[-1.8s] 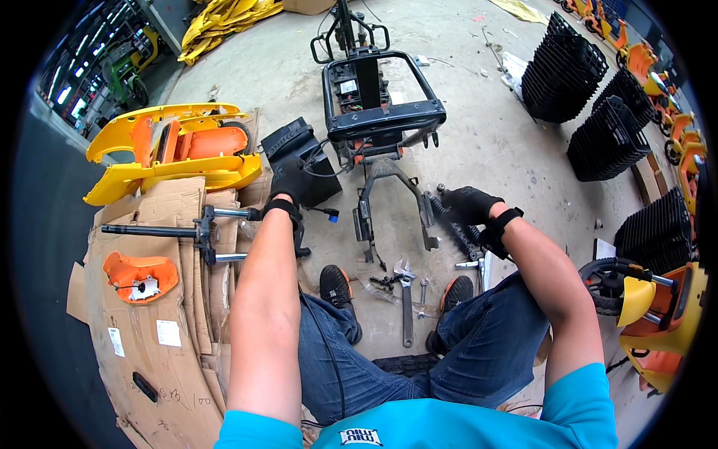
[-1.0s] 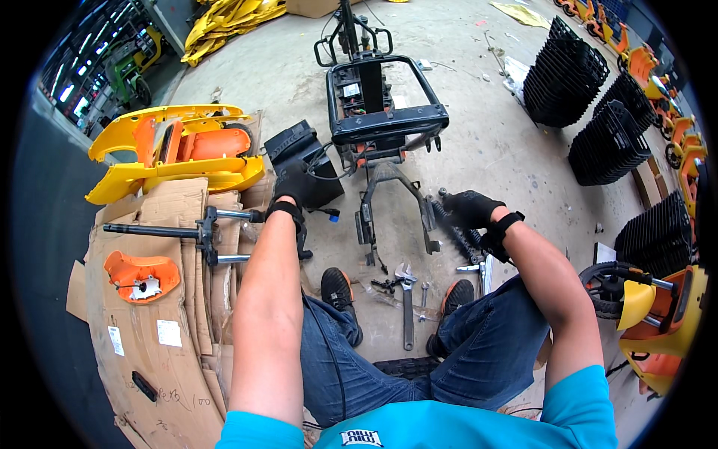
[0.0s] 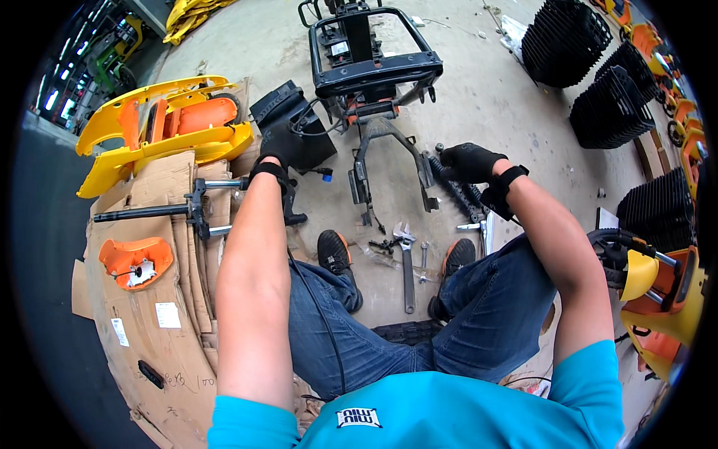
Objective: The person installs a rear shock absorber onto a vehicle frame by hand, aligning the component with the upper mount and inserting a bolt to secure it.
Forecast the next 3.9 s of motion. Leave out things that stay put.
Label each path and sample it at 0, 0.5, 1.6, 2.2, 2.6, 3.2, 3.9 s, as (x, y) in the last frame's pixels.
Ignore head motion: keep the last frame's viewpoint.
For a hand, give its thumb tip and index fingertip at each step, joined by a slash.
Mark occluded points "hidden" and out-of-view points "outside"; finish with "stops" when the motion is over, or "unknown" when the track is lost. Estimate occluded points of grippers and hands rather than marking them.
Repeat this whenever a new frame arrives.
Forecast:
left hand: (297, 136)/(296, 130) (296, 135)/(295, 130) (302, 130)/(299, 126) (291, 124)/(287, 124) (289, 154)/(287, 153) (313, 152)/(308, 156) (291, 161)/(299, 156)

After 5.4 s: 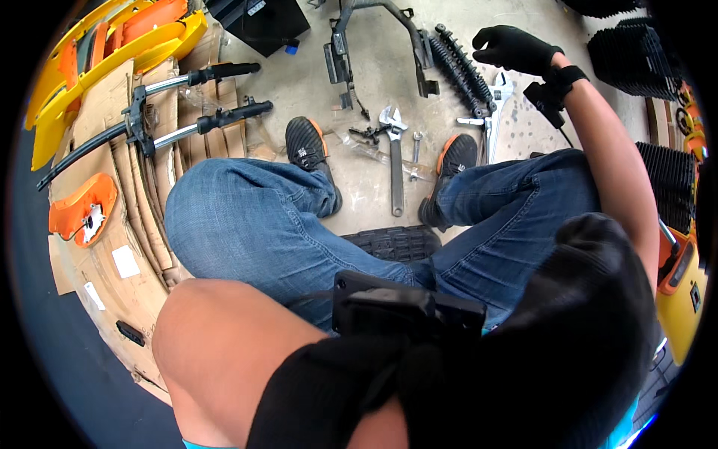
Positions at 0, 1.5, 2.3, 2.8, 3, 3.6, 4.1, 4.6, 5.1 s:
left hand: (509, 337)/(548, 293) (209, 166)/(216, 130) (363, 105)/(368, 74) (136, 138)/(149, 82) unknown
right hand: (477, 54)/(479, 50) (471, 65)/(473, 52) (476, 73)/(472, 61) (474, 71)/(474, 62) (475, 70)/(476, 62) (476, 68)/(475, 56) (503, 39)/(505, 31) (470, 83)/(477, 70) (473, 82)/(474, 75)

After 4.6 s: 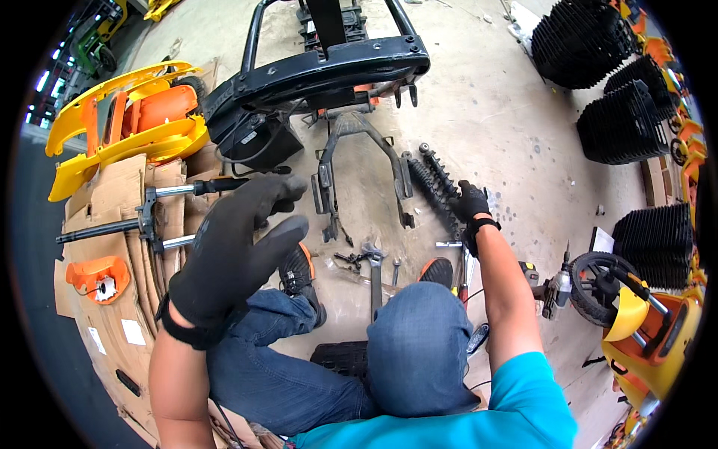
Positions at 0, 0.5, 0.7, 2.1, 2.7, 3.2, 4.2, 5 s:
black coil-spring shock absorber: (445, 180) (451, 185) (455, 193) (384, 238) (397, 215) (390, 212) (396, 187) (424, 174)
left hand: (293, 227)/(297, 187) (317, 223)/(314, 182) (334, 229)/(330, 185) (356, 192)/(383, 152) (359, 140)/(381, 123) (343, 128)/(357, 132) (376, 97)/(376, 113) (387, 115)/(389, 110)
right hand: (453, 200)/(461, 184) (455, 200)/(457, 191) (461, 214)/(456, 201) (371, 283)/(361, 257) (378, 257)/(375, 224) (367, 250)/(370, 202) (379, 220)/(386, 185) (407, 203)/(420, 188)

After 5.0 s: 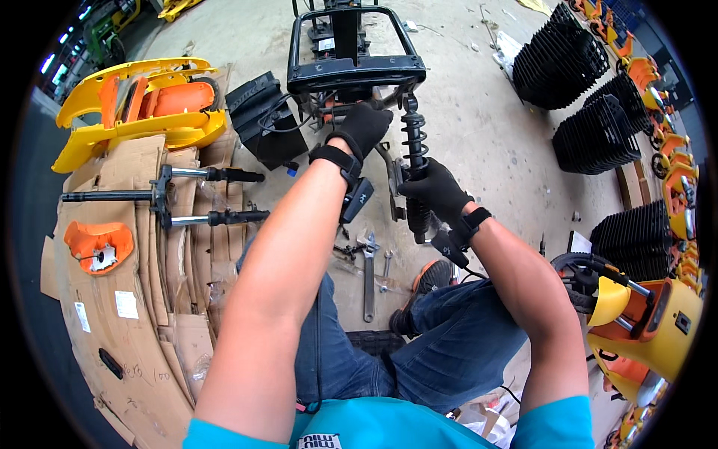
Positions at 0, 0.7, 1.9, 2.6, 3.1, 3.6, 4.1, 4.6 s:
black coil-spring shock absorber: (416, 166) (411, 165) (409, 165) (408, 167) (409, 163) (408, 158) (406, 148) (405, 148)
left hand: (389, 118)/(390, 115) (397, 90)/(406, 98) (405, 111)/(406, 108) (403, 112)/(402, 105) (409, 107)/(407, 107) (410, 108)/(408, 106) (412, 115)/(407, 109) (409, 116)/(404, 107)
right hand: (403, 187)/(413, 178) (395, 189)/(406, 178) (394, 186)/(408, 177) (392, 184)/(406, 174) (395, 182)/(407, 171) (397, 176)/(406, 164) (395, 168)/(401, 153) (393, 166)/(396, 154)

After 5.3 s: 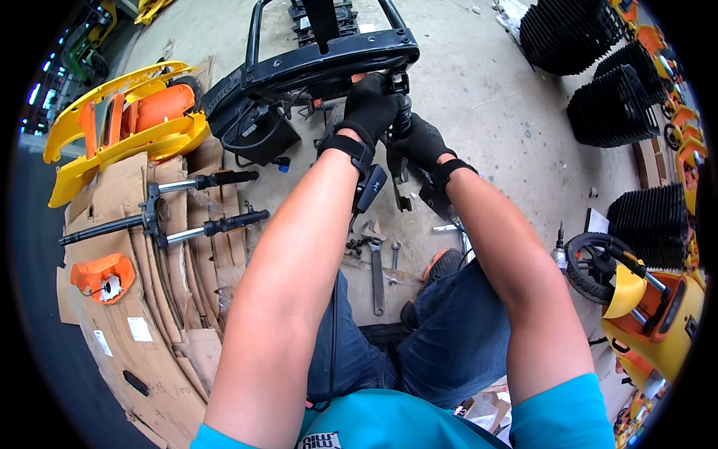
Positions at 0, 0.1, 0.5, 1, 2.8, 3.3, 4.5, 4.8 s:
black coil-spring shock absorber: (401, 126) (401, 125) (401, 131) (400, 141) (401, 148) (405, 139) (402, 134) (401, 134)
left hand: (400, 100)/(395, 87) (399, 100)/(396, 87) (398, 97)/(395, 85) (399, 93)/(397, 85) (393, 95)/(389, 98) (402, 104)/(394, 101) (404, 113)/(397, 107) (406, 116)/(398, 110)
right hand: (389, 147)/(398, 127) (389, 146)/(399, 126) (393, 149)/(398, 134) (394, 153)/(397, 140) (386, 152)/(392, 146) (393, 149)/(396, 136) (392, 146)/(393, 128) (390, 144)/(392, 126)

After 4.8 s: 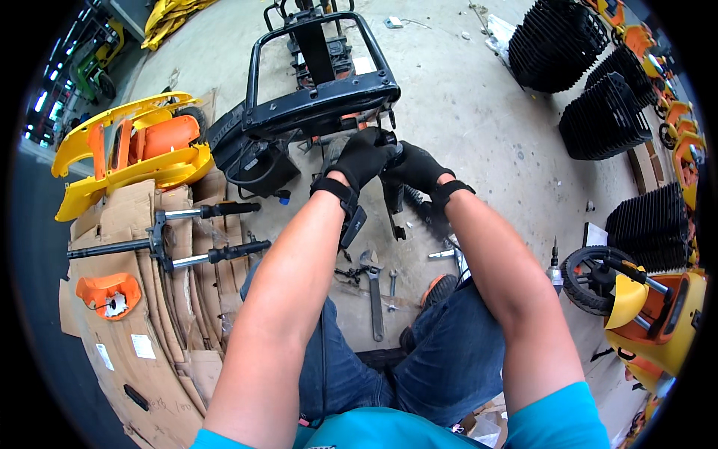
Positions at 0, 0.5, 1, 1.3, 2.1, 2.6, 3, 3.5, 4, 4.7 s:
black coil-spring shock absorber: (393, 166) (392, 162) (386, 171) (390, 175) (399, 180) (398, 180) (397, 179) (393, 172) (390, 160) (390, 161)
left hand: (396, 149)/(389, 144) (390, 147)/(384, 137) (384, 131)/(385, 121) (386, 133)/(386, 122) (391, 113)/(391, 114) (385, 113)/(379, 107) (389, 120)/(388, 122) (391, 128)/(392, 129) (393, 133)/(386, 125) (397, 137)/(391, 132)
right hand: (383, 176)/(385, 158) (381, 173)/(385, 158) (378, 169)/(378, 159) (381, 168)/(378, 160) (382, 161)/(380, 155) (377, 167)/(383, 169) (380, 168)/(383, 167) (377, 164)/(379, 161) (375, 158)/(380, 147) (378, 165)/(382, 153)

